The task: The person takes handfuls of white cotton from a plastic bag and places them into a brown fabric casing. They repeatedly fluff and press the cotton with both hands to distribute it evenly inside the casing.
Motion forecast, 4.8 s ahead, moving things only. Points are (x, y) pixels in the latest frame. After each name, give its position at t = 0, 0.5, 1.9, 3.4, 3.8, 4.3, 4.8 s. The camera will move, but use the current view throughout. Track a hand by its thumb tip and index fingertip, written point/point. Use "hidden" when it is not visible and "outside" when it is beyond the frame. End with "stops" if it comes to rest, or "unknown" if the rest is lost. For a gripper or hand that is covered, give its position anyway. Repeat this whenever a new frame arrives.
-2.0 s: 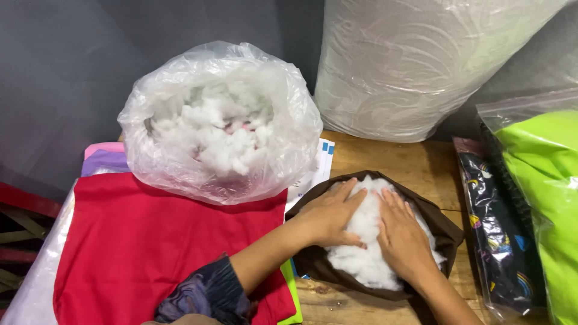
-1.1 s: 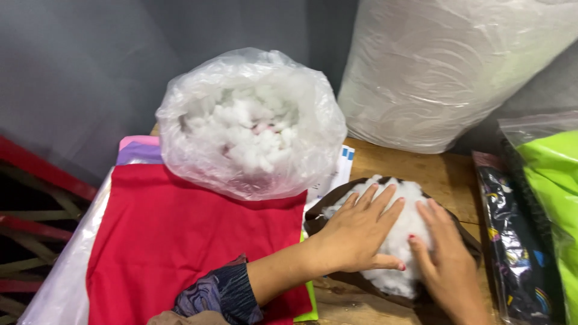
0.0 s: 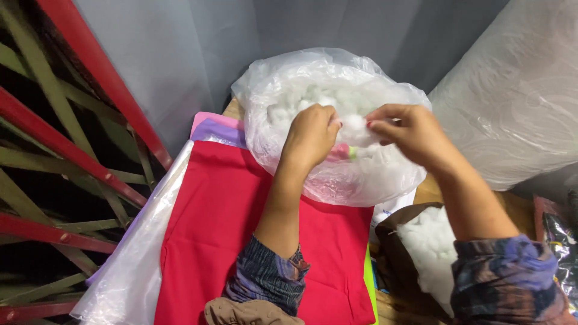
handful of white cotton: (354, 128) (397, 106) (506, 263) (505, 245) (518, 252) (518, 257) (502, 226)
left hand: (337, 121)/(333, 128) (343, 110)/(337, 97) (487, 264)/(508, 247) (495, 255)/(490, 236) (503, 258)/(507, 244) (512, 273)/(542, 253) (476, 224)/(487, 214)
right hand: (372, 128)/(368, 122) (414, 108)/(417, 102) (536, 291)/(526, 256) (534, 278)/(546, 271) (555, 292)/(551, 295) (530, 281)/(535, 281) outside

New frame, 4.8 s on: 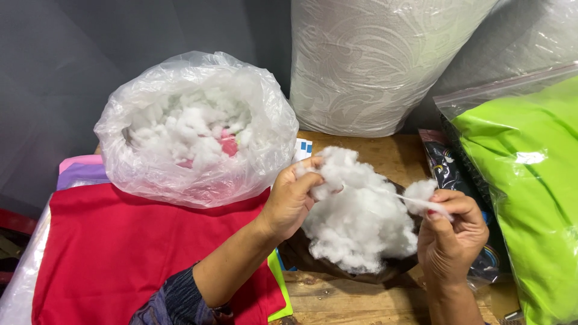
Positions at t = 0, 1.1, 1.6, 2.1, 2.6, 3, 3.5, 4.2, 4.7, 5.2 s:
handful of white cotton: (336, 174) (333, 180) (345, 195) (350, 206) (324, 178) (339, 195) (332, 186) (336, 187) (351, 204) (319, 175)
left hand: (324, 180)/(332, 167) (323, 182)/(336, 166) (333, 198)/(338, 191) (338, 205)/(344, 204) (318, 178)/(318, 166) (337, 195)/(342, 184) (344, 195)/(340, 185) (336, 196)/(342, 180) (361, 217)/(359, 194) (327, 176)/(328, 171)
right hand: (432, 212)/(440, 212) (357, 229)/(352, 202) (386, 224)/(377, 208) (385, 215)/(392, 208) (365, 217)/(358, 199) (373, 226)/(390, 205) (399, 209)/(405, 212) (342, 226)/(355, 221) (363, 222)/(367, 212) (441, 202)/(444, 189)

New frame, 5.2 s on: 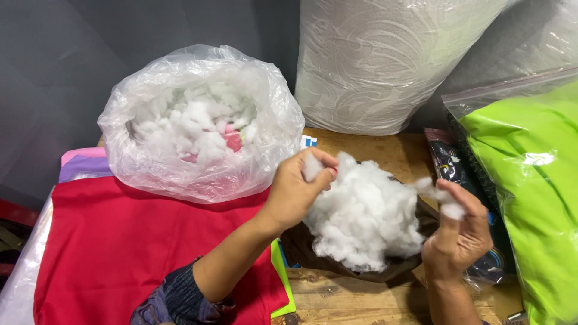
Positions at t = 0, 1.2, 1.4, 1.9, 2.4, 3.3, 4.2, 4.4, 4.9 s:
handful of white cotton: (325, 172) (356, 210) (361, 208) (344, 190) (348, 196) (374, 205) hidden hidden hidden
left hand: (333, 172)/(334, 167) (353, 228)/(379, 173) (354, 222)/(380, 175) (355, 190)/(352, 176) (342, 205)/(356, 160) (360, 210)/(365, 206) (373, 233)/(382, 189) (363, 233)/(365, 200) (349, 221)/(351, 207)
right hand: (448, 201)/(452, 188) (368, 227)/(375, 210) (370, 219)/(372, 214) (405, 214)/(404, 202) (389, 227)/(379, 206) (412, 210)/(409, 208) (393, 203)/(383, 195) (365, 210)/(362, 182) (354, 219)/(355, 194)

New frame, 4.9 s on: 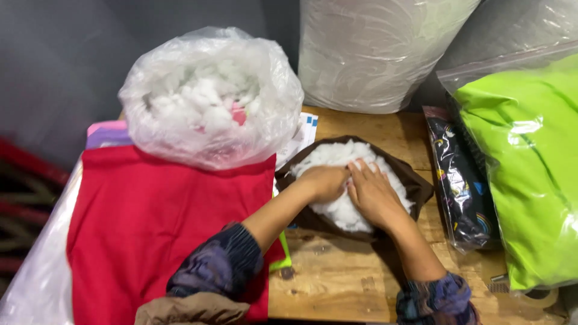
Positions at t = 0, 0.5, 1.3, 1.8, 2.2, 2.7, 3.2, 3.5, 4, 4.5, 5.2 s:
left hand: (345, 190)/(348, 179) (323, 218)/(339, 177) (332, 188)/(330, 181) (321, 190)/(334, 181) (344, 204)/(348, 160) (339, 213)/(337, 160) (288, 161)/(299, 159) (308, 174)/(318, 172) (316, 194)/(330, 168) (357, 203)/(356, 140) (351, 204)/(352, 145)
right hand: (348, 187)/(351, 165) (354, 176)/(353, 160) (357, 175)/(354, 152) (334, 194)/(330, 162) (333, 194)/(336, 159) (336, 198)/(339, 167) (338, 197)/(332, 158) (336, 200)/(331, 159) (344, 208)/(346, 158) (357, 203)/(357, 142) (363, 202)/(352, 146)

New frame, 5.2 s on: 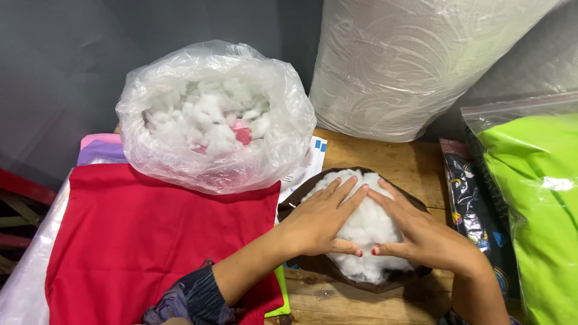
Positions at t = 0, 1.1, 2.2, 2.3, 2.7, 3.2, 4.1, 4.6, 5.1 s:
handful of white cotton: hidden hidden (226, 107) (237, 105) (221, 93) (225, 100) (222, 66) (321, 142) (324, 186)
left hand: (362, 256)/(366, 188) (349, 223)/(354, 203) (191, 112)/(202, 93) (198, 110)/(210, 89) (215, 121)/(201, 87) (213, 126)/(219, 103) (194, 129)/(202, 113) (241, 159)/(235, 91) (345, 198)/(321, 153)
right hand: (374, 253)/(366, 189) (374, 257)/(366, 212) (241, 121)/(231, 100) (255, 119)/(239, 92) (199, 106)/(207, 86) (208, 112)/(214, 98) (192, 83)/(209, 52) (299, 148)/(311, 136) (344, 218)/(335, 173)

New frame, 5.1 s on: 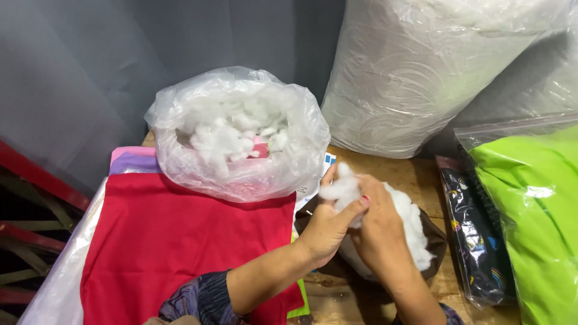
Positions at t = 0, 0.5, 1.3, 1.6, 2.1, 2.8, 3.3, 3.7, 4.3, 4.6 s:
handful of white cotton: (343, 191) (339, 192) (358, 228) (367, 218) (348, 197) (385, 207) (350, 188) (356, 195) (377, 219) (364, 207)
left hand: (364, 200)/(338, 164) (355, 194)/(355, 174) (375, 243)/(370, 232) (365, 226)/(367, 214) (354, 206)/(353, 192) (392, 206)/(390, 194) (360, 187)/(360, 174) (365, 202)/(370, 184) (383, 228)/(384, 219) (364, 211)/(370, 199)
right hand: (360, 220)/(353, 180) (383, 238)/(378, 190) (379, 228)/(376, 224) (428, 212)/(425, 212) (379, 221)/(373, 220) (407, 234)/(403, 218) (448, 216)/(445, 215) (389, 228)/(397, 223) (423, 219)/(418, 213) (442, 206)/(434, 200)

